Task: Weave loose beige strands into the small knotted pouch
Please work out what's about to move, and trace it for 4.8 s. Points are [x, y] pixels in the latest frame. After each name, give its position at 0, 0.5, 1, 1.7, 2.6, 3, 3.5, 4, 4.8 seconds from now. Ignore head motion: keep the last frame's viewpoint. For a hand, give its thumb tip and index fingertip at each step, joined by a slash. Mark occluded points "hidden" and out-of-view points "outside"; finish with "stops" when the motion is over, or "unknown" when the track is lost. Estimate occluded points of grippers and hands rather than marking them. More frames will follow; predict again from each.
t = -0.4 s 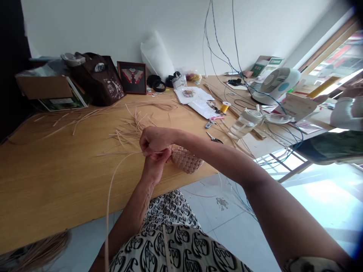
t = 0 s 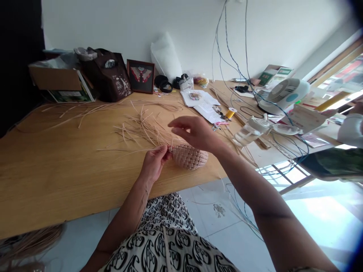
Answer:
small beige knotted pouch with loose strands: [189, 156] [185, 157] [190, 161] [189, 163] [187, 160] [187, 153] [186, 150] [186, 152] [181, 165]
left hand: [169, 146]/[171, 147] [170, 145]/[173, 149] [176, 150]/[176, 156] [174, 154]/[176, 161] [168, 147]/[173, 159] [162, 143]/[167, 152] [160, 140]/[161, 148] [154, 145]/[157, 141] [168, 169]/[166, 168]
right hand: [173, 129]/[168, 128] [189, 151]/[186, 149] [174, 143]/[180, 147] [177, 145]/[182, 150] [174, 157]/[178, 159] [189, 153]/[188, 138] [191, 162]/[194, 137] [189, 166]/[195, 142] [175, 158]/[167, 158]

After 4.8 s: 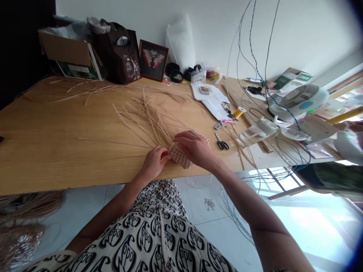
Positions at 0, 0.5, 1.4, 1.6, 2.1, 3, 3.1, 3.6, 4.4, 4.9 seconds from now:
small beige knotted pouch with loose strands: [184, 153] [190, 155] [204, 150] [205, 145] [193, 154] [201, 153] [200, 154] [196, 152] [200, 153] [200, 154]
left hand: [169, 156]/[168, 155] [173, 149]/[175, 149] [185, 157]/[182, 166] [185, 155]/[189, 161] [180, 151]/[183, 150] [191, 146]/[189, 146] [190, 146]/[188, 146] [186, 145]/[183, 143] [188, 149]/[186, 148] [190, 147]/[188, 147]
right hand: [179, 144]/[171, 143] [175, 142]/[172, 144] [177, 136]/[177, 138] [178, 141]/[175, 138] [194, 148]/[192, 152] [198, 138]/[191, 141] [194, 135]/[186, 136] [190, 131]/[181, 132] [181, 131]/[181, 130] [175, 134]/[173, 135]

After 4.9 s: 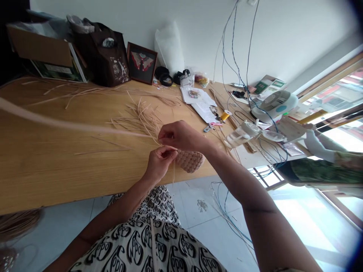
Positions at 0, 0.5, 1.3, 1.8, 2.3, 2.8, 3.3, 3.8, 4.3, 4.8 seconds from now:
small beige knotted pouch with loose strands: [190, 159] [188, 157] [182, 154] [185, 151] [184, 151] [185, 155] [180, 152] [179, 157] stops
left hand: [179, 153]/[177, 153] [174, 151]/[171, 149] [173, 149]/[171, 146] [171, 146]/[170, 147] [170, 146]/[170, 147] [174, 152]/[174, 150] [169, 147]/[168, 148] [172, 149]/[171, 149] stops
right hand: [164, 141]/[162, 141] [177, 142]/[177, 145] [179, 158]/[179, 163] [183, 166]/[175, 164] [169, 179]/[169, 180] [188, 129]/[187, 137] [188, 141]/[186, 145] [178, 148]/[169, 147] [174, 147]/[174, 150] [174, 145]/[170, 144]

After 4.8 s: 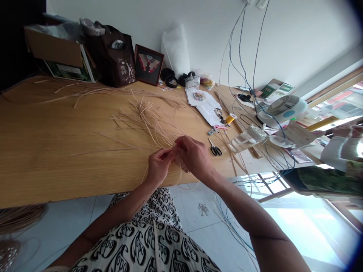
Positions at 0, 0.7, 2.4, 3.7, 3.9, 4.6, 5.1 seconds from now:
small beige knotted pouch with loose strands: [185, 159] [184, 159] [184, 149] [184, 151] [185, 149] [180, 158] [186, 158]
left hand: [177, 152]/[177, 153] [177, 152]/[176, 153] [169, 146]/[168, 149] [171, 148]/[173, 146] [171, 148]/[172, 147] [169, 146]/[169, 150] [173, 149]/[173, 157]
right hand: [179, 147]/[175, 146] [178, 142]/[172, 140] [167, 162]/[163, 161] [173, 149]/[172, 152] [171, 156]/[168, 157] [180, 153]/[173, 150] [198, 127]/[196, 131]

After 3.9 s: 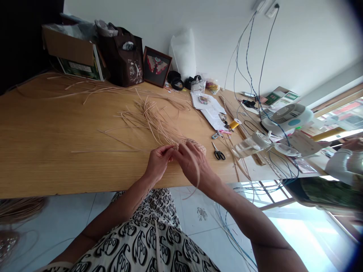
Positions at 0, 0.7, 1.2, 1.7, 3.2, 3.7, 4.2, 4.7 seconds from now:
small beige knotted pouch with loose strands: [191, 151] [186, 160] [192, 160] [191, 164] [190, 165] [192, 168] [188, 172] [184, 171]
left hand: [177, 149]/[178, 148] [175, 147]/[175, 151] [180, 150]/[179, 158] [176, 150]/[175, 159] [179, 150]/[176, 161] [178, 153]/[175, 168] [173, 159]/[171, 170] [170, 164]/[171, 165]
right hand: [176, 157]/[174, 158] [187, 155]/[179, 152] [204, 130]/[202, 134] [175, 146]/[174, 151] [181, 152]/[181, 155] [178, 154]/[177, 150] [174, 147]/[180, 146] [193, 149]/[190, 149]

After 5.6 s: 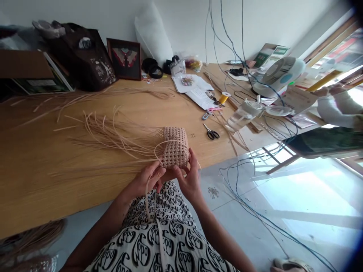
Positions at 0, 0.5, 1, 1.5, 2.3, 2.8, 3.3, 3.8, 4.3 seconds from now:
small beige knotted pouch with loose strands: [175, 147] [166, 153] [154, 130] [146, 129] [145, 134] [145, 133] [145, 129] [142, 126] [143, 126]
left hand: [166, 170]/[169, 162] [147, 170]/[144, 180] [125, 125]/[123, 124] [127, 128]/[129, 124] [124, 128]/[127, 122] [123, 127]/[127, 122] [115, 125]/[110, 120] [137, 134]/[124, 119] [136, 135]/[123, 119]
right hand: [175, 167]/[189, 149] [188, 146]/[188, 138] [163, 115]/[165, 115] [161, 117]/[158, 118] [162, 120]/[161, 124] [163, 122]/[161, 123] [164, 117]/[162, 116] [151, 134]/[151, 114] [159, 133]/[155, 112]

